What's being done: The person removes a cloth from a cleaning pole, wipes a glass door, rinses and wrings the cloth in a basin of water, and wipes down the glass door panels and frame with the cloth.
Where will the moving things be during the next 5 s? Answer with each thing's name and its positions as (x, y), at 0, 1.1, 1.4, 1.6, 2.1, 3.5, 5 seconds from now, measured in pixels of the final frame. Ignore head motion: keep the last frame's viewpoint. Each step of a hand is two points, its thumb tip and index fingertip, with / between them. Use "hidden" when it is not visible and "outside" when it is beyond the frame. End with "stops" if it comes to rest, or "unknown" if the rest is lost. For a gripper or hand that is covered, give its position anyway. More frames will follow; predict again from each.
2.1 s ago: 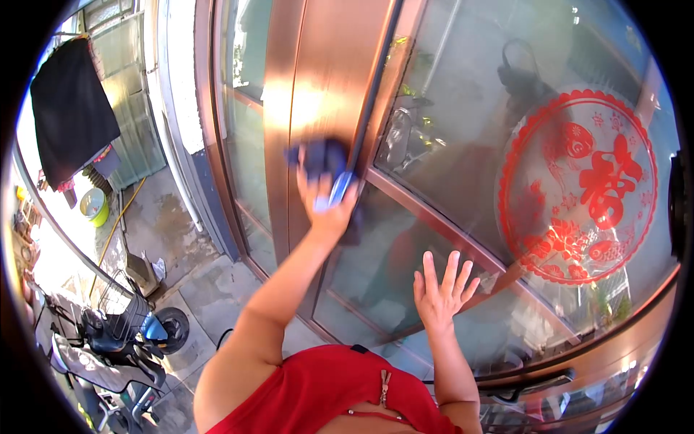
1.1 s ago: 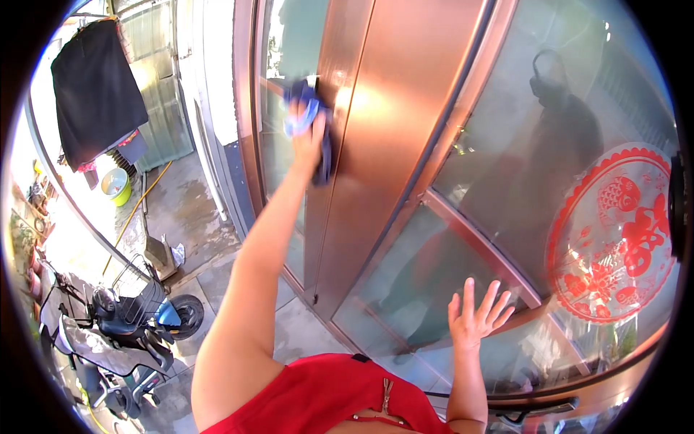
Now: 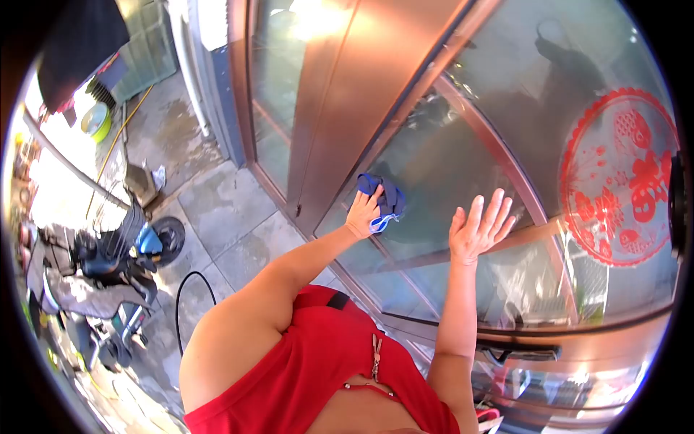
dark blue cloth: (382, 199) (284, 72) hidden hidden (255, 45) outside (247, 25)
left hand: (386, 216)/(391, 198) (293, 57)/(290, 58) unknown
right hand: (463, 208)/(478, 193) (463, 203)/(481, 188) (410, 112)/(444, 94) (370, 23)/(400, 6) (367, 16)/(401, 2) (374, 20)/(396, 2) (360, 13)/outside

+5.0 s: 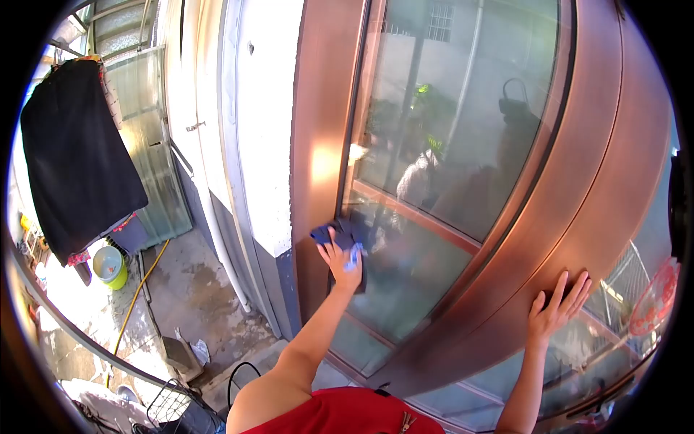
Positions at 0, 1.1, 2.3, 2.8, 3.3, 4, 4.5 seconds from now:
dark blue cloth: (340, 243) (314, 163) (388, 335) (475, 380) (527, 313) (437, 329) (413, 367)
left hand: (357, 248)/(348, 241) (328, 178)/(317, 160) (384, 340)/(395, 345) (455, 393)/(477, 391) (512, 286)/(526, 260) (501, 302)/(519, 272) (503, 308)/(516, 277)
right hand: (547, 290)/(569, 269) (543, 286)/(567, 266) (532, 315)/(554, 299) (472, 389)/(467, 375) (542, 305)/(574, 290) (414, 326)/(430, 315) (396, 365)/(418, 364)

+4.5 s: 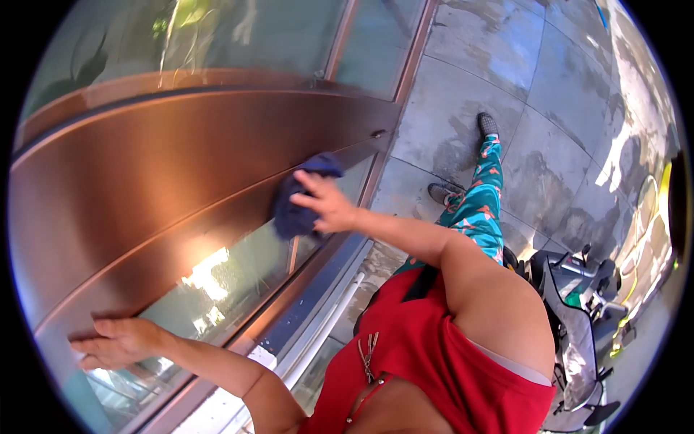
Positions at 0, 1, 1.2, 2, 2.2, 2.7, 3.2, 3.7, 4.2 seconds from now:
dark blue cloth: (304, 195) (238, 33) (348, 24) hidden hidden hidden hidden outside hidden
left hand: (92, 320)/(72, 343) (103, 313)/(80, 346) (98, 314)/(82, 349) (61, 313)/(64, 349) (63, 314)/(64, 349) (58, 309)/(58, 343) unknown
right hand: (312, 219)/(292, 201) (252, 81)/(233, 27) (335, 34)/(355, 6) unknown

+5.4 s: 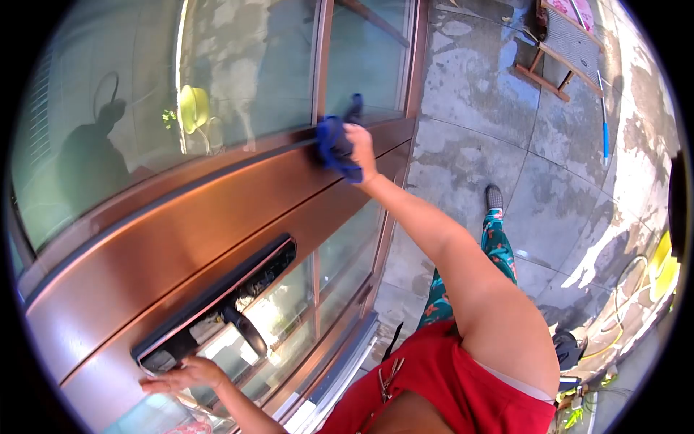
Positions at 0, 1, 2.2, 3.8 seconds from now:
dark blue cloth: (338, 143) (397, 94) (251, 16) outside
left hand: (184, 357)/(146, 378) (181, 342)/(150, 356) (174, 363)/(139, 378) unknown
right hand: (329, 153)/(338, 129) (388, 88)/(390, 87) (233, 41)/outside outside

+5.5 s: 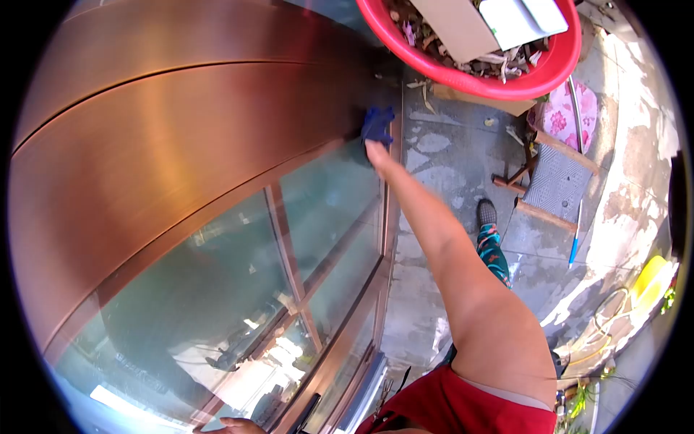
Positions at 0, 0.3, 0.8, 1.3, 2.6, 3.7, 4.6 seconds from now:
dark blue cloth: (377, 126) (321, 133) (139, 430) outside hidden hidden hidden
left hand: (223, 416)/(190, 430) (220, 425)/outside (218, 427)/(197, 433) outside outside unknown
right hand: (368, 130)/(376, 123) (291, 138)/(308, 115) outside outside unknown

